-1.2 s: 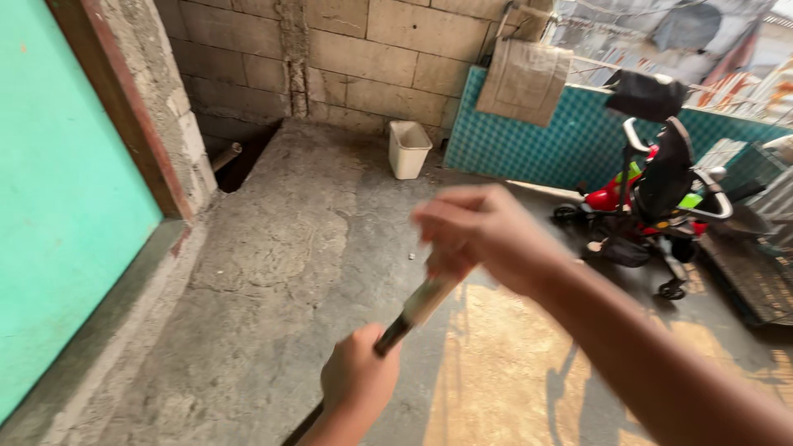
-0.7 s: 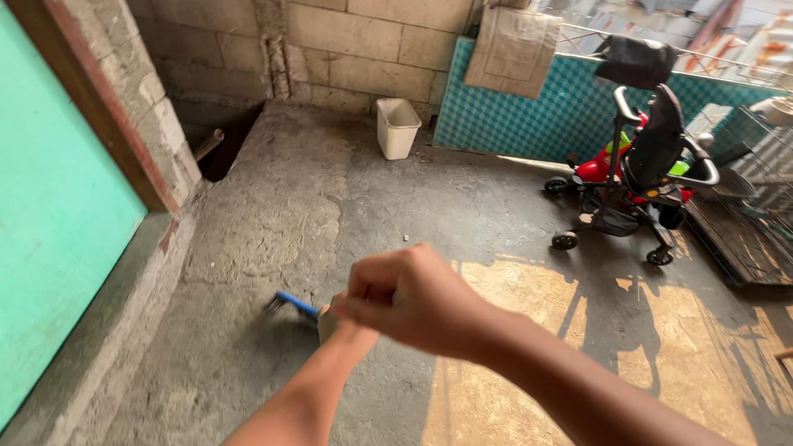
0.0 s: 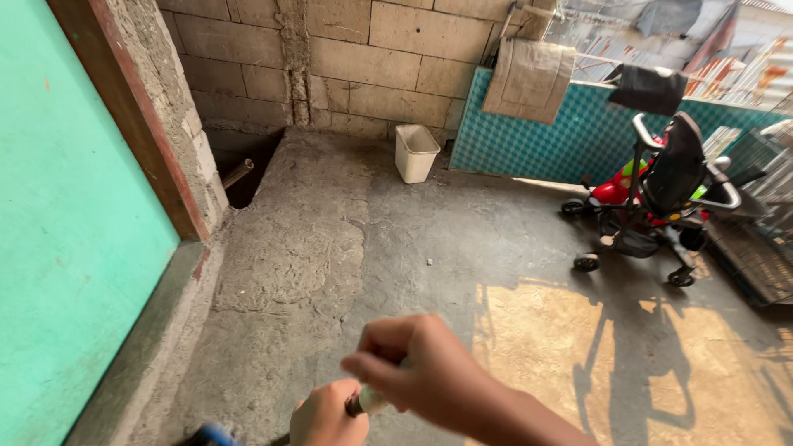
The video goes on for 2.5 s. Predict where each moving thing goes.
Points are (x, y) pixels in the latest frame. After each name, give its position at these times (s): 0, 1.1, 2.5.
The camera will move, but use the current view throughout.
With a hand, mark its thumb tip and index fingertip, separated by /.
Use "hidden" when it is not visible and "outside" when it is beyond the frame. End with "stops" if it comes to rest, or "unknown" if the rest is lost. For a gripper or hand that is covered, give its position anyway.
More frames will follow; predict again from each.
long-handled broom with blue head: (351, 406) (266, 364) (235, 311)
left hand: (363, 394)/(361, 402) (318, 358)/(323, 368) (292, 304)/(292, 312)
right hand: (354, 357)/(370, 377) (256, 324)/(270, 346) (245, 197)/(251, 223)

